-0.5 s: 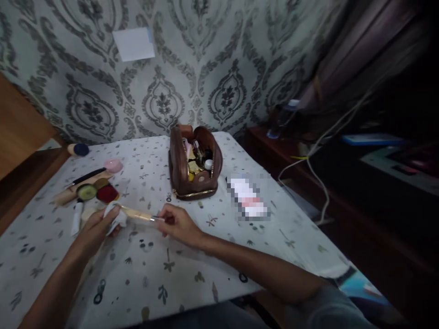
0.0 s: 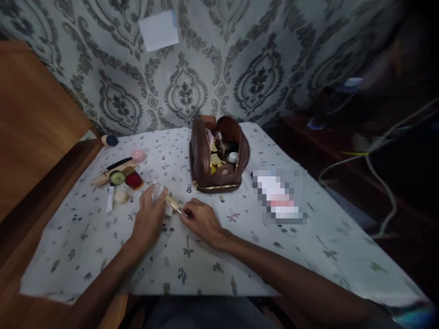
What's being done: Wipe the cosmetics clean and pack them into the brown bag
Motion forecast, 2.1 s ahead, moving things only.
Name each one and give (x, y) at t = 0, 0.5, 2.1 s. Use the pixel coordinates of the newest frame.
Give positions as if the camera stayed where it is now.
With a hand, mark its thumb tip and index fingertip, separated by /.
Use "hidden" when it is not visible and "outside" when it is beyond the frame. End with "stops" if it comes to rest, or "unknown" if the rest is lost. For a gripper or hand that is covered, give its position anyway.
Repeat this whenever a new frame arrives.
gold-handled makeup brush: (175, 205) (177, 211) (172, 191)
left hand: (163, 205)/(167, 192) (172, 216)/(176, 211) unknown
right hand: (181, 215)/(182, 217) (179, 214)/(181, 219) (180, 200)/(183, 204)

